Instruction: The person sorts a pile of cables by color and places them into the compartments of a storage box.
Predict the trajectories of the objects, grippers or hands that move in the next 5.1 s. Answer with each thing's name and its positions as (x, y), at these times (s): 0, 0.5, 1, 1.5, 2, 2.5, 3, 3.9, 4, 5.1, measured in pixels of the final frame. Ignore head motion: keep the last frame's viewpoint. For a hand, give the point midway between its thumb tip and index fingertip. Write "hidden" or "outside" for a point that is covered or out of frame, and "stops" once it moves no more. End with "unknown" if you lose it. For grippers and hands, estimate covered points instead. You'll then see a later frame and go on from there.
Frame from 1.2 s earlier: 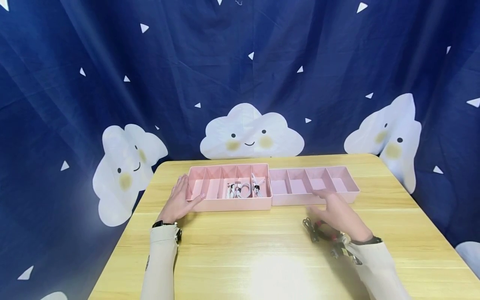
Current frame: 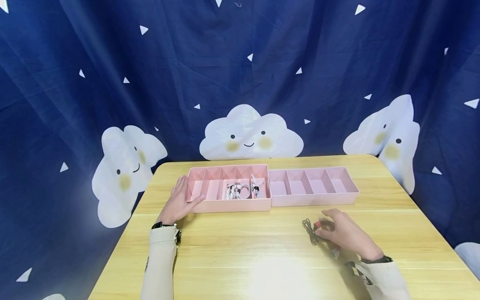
coiled black cable with red tie: (325, 228) (324, 229) (324, 229) (324, 228) (325, 228) (327, 225) (326, 220) (323, 209) (322, 208) (316, 197)
right hand: (316, 225) (317, 235) (320, 235) (321, 238) (324, 237) (323, 232) (322, 226) (319, 213) (318, 212) (312, 203)

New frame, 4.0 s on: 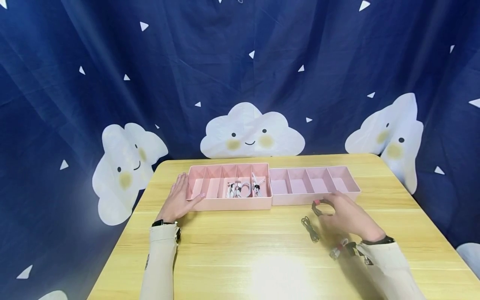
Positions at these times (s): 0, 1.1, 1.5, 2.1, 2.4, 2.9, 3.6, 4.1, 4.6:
coiled black cable with red tie: (323, 208) (317, 197) (313, 193) (309, 186) (307, 184) (301, 179) (294, 177) (289, 176) (284, 177)
right hand: (319, 212) (313, 203) (311, 200) (306, 193) (304, 187) (298, 183) (291, 179) (287, 177) (283, 177)

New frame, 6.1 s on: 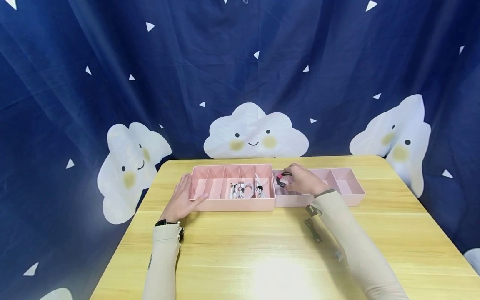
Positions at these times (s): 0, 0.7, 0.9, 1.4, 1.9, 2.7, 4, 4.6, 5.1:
right hand: (284, 182) (284, 181) (283, 181) (282, 181) (280, 179) (282, 182) (298, 189) (304, 198) (305, 208)

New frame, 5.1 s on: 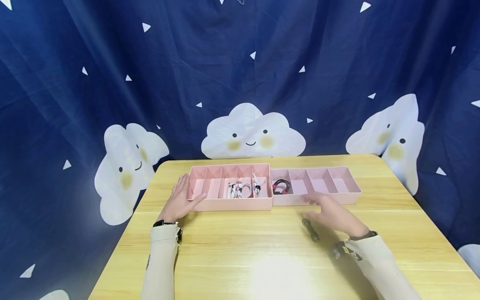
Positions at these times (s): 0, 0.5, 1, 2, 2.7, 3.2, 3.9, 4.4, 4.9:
right hand: (302, 207) (304, 214) (306, 225) (309, 230) (309, 226) (309, 225) (310, 225) stops

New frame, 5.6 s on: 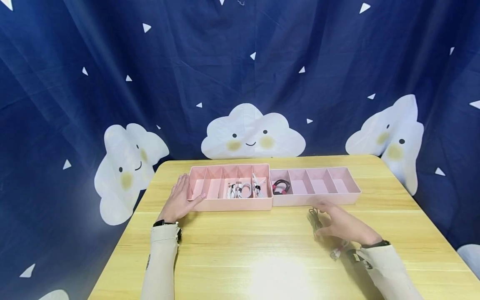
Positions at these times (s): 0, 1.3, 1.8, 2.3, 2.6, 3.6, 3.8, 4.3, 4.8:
thin black bundled cable: (315, 220) (319, 209) (319, 204) (318, 201) (318, 197) (317, 188) (317, 187) (315, 184) (312, 182)
right hand: (312, 218) (316, 210) (317, 204) (317, 200) (317, 197) (317, 188) (316, 187) (314, 185) (311, 182)

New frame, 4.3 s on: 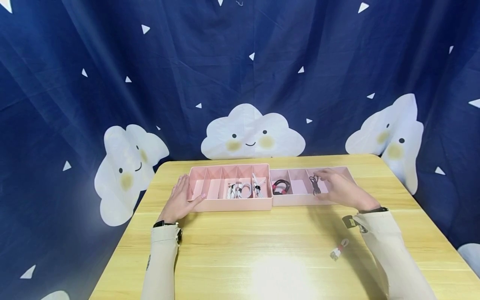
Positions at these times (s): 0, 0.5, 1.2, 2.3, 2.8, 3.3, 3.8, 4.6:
thin black bundled cable: (315, 184) (312, 182) (310, 179) (306, 178) (306, 179) (305, 180) stops
right hand: (314, 185) (311, 182) (308, 180) (303, 181) (302, 181) (300, 184) stops

